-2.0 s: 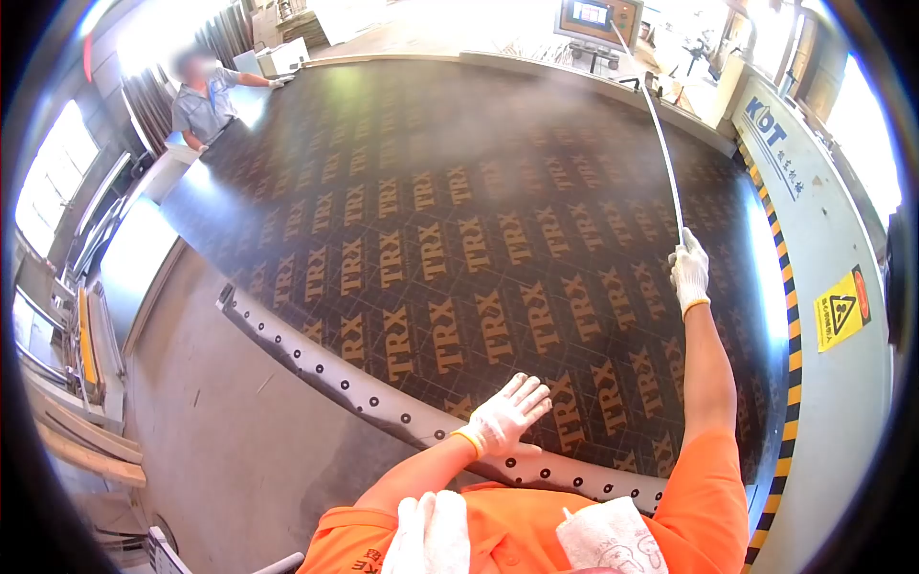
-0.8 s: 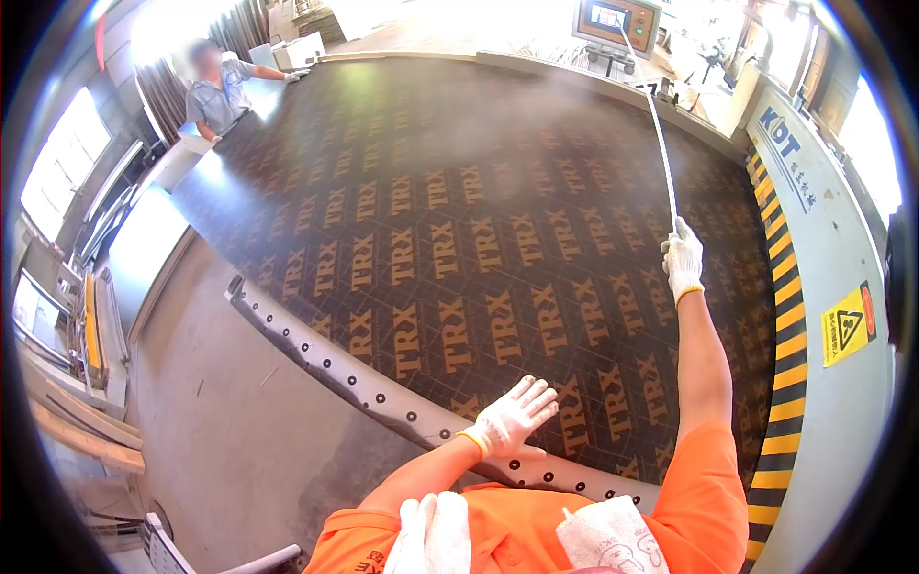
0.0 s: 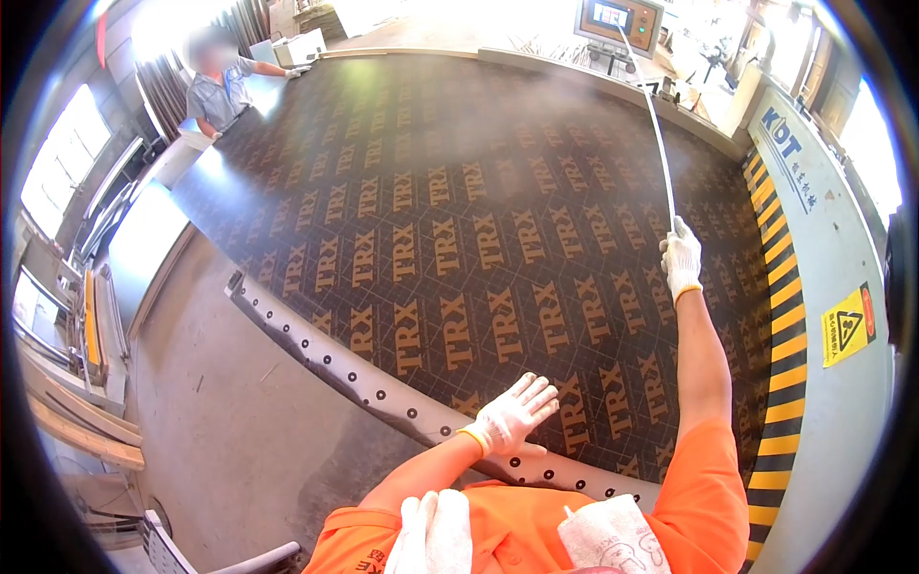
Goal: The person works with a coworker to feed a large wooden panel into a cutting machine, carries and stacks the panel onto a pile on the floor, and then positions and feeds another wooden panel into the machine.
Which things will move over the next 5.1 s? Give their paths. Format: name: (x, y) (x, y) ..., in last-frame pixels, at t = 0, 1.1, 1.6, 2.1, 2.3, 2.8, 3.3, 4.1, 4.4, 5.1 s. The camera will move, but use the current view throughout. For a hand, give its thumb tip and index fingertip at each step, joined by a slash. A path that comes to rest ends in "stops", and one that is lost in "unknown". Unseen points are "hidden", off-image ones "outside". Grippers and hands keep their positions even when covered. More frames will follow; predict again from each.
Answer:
long thin white stick: (658, 129) (762, 212) hidden hidden hidden hidden hidden hidden hidden hidden
left hand: (543, 447)/(556, 399) (539, 454)/(551, 408) (547, 495)/(561, 452) (584, 516)/(598, 478) (580, 524)/(588, 486) (469, 497)/(447, 462) (493, 433)/(473, 394) unknown
right hand: (674, 234)/(675, 218) (769, 291)/(771, 272) unknown

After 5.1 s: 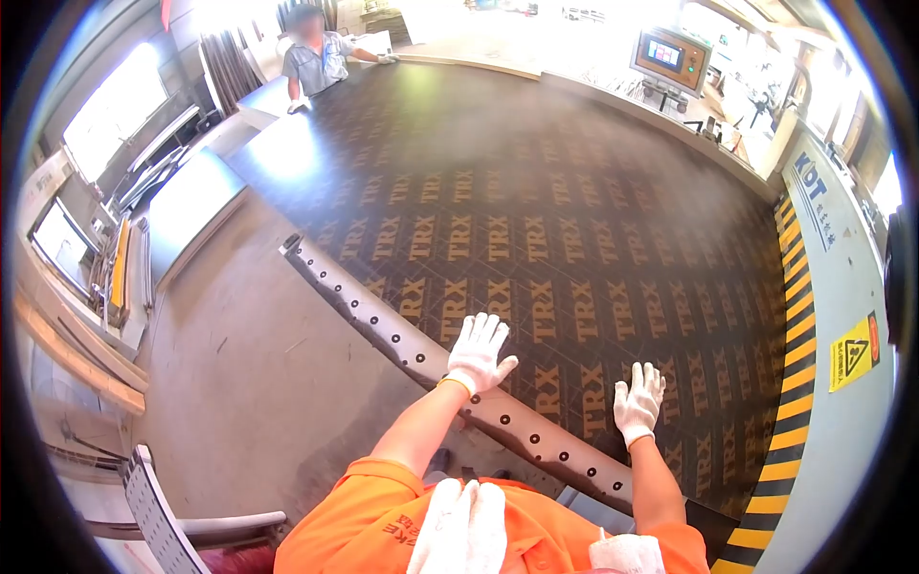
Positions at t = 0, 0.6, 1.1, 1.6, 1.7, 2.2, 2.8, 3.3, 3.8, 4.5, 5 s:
large dark TRX-printed wooden panel: (510, 201) (533, 209) (614, 216) (624, 208) (659, 208) (694, 229) (666, 233) (657, 214) (614, 254) (592, 186) (660, 231)
left hand: (514, 359)/(502, 323) (525, 358)/(515, 324) (576, 316)/(565, 287) (593, 294)/(587, 268) (597, 293)/(591, 269) (614, 298)/(608, 274) (588, 302)/(578, 278) (546, 293)/(542, 296) (501, 344)/(499, 342) (453, 231)/(457, 235) (591, 337)/(595, 340)
right hand: (623, 383)/(640, 365) (631, 384)/(646, 365) (722, 381)/(734, 373) unknown

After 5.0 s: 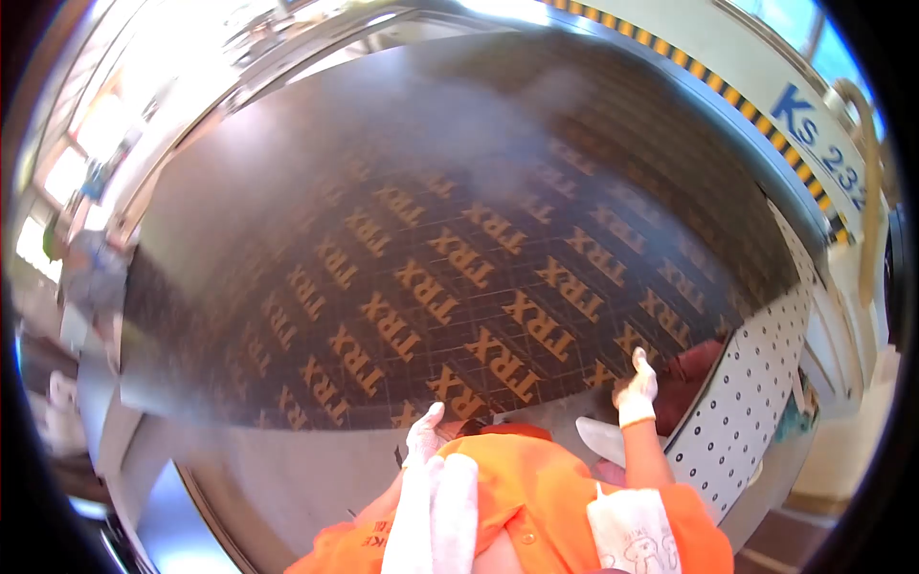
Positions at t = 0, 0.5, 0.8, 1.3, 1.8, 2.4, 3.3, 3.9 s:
large dark TRX-printed wooden panel: (416, 215) (305, 280) (269, 324) (641, 260) (661, 268) (678, 302) (699, 378) (507, 419)
left hand: (437, 403)/(447, 395) (422, 448)/(431, 446) (386, 463)/(398, 458) (571, 428)/(567, 419) (628, 448)/(607, 444) (626, 433)/(607, 429) (620, 525)/(613, 515) (379, 562)/(384, 553)
right hand: (638, 347)/(623, 345) (593, 434)/(580, 437) (537, 495)/(536, 488) (800, 353)/(807, 343) (823, 387)/(826, 389) (799, 441)/(793, 450) (681, 517)/(674, 519) (634, 493)/(624, 495)

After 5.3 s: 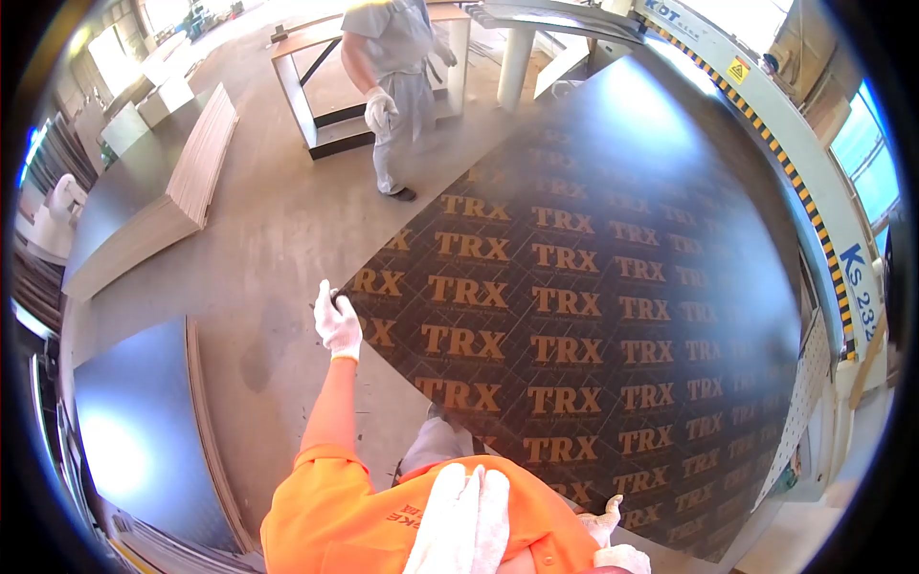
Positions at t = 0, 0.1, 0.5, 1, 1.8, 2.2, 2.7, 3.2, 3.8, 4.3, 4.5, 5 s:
large dark TRX-printed wooden panel: (610, 280) (602, 288) (626, 329) (668, 326) (619, 205) (620, 152) (567, 118) (562, 104) (610, 101) (633, 95) (644, 91) (674, 95)
left hand: (338, 297)/(324, 281) (336, 300)/(319, 287) (429, 375)/(425, 368) (534, 440)/(527, 434) (552, 307)/(547, 312) (553, 220)/(548, 221) (534, 202)/(521, 214) (564, 163)/(552, 137) (682, 190)/(668, 168) (713, 157)/(701, 138) (720, 153)/(709, 135) (727, 145)/(720, 128)
right hand: (624, 493)/(608, 487) (621, 495)/(604, 488) (620, 496)/(604, 489) (687, 526)/(673, 523) (651, 415)/(638, 407) (712, 410)/(698, 409) (621, 288)/(606, 294) (628, 300)/(622, 307) (727, 303)/(723, 306) (748, 206)/(745, 208) (751, 184)/(749, 185) (744, 132)/(743, 128)

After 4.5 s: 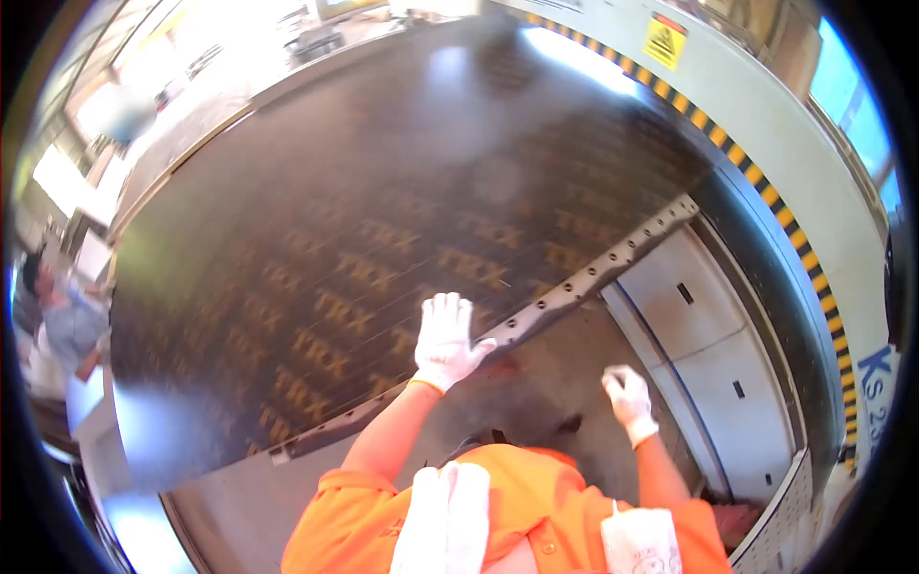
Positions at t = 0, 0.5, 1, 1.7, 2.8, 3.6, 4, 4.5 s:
large dark TRX-printed wooden panel: (373, 208) (477, 166) (489, 172) (490, 162) (403, 180) stops
long thin white stick: hidden hidden hidden hidden hidden (678, 87) (543, 19) (533, 14)
left hand: (491, 343)/(464, 301) (577, 266)/(555, 231) (572, 264)/(548, 224) (602, 249)/(589, 211) (630, 229)/(606, 214) (636, 229)/(609, 215) (631, 224)/(606, 211) (634, 220)/(609, 207)
right hand: (606, 380)/(609, 373) (665, 190)/(665, 178) (657, 171)/(655, 156) unknown

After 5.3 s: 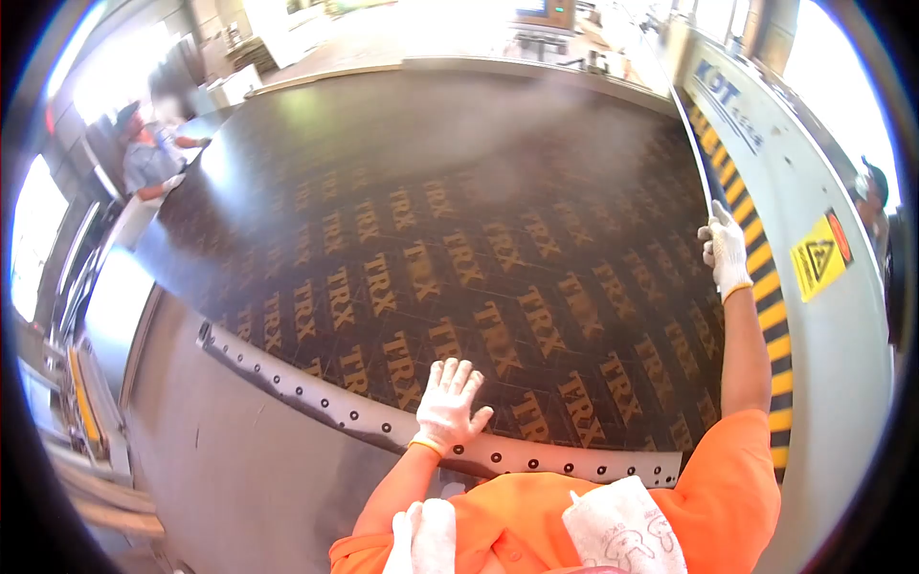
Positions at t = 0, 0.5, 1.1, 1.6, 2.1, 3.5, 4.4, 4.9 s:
long thin white stick: (698, 155) (878, 292) hidden hidden hidden hidden hidden hidden
left hand: (487, 410)/(477, 373) (478, 401)/(468, 367) (450, 427)/(441, 400) (445, 553)/(430, 535) outside (347, 568)/(351, 565) stops

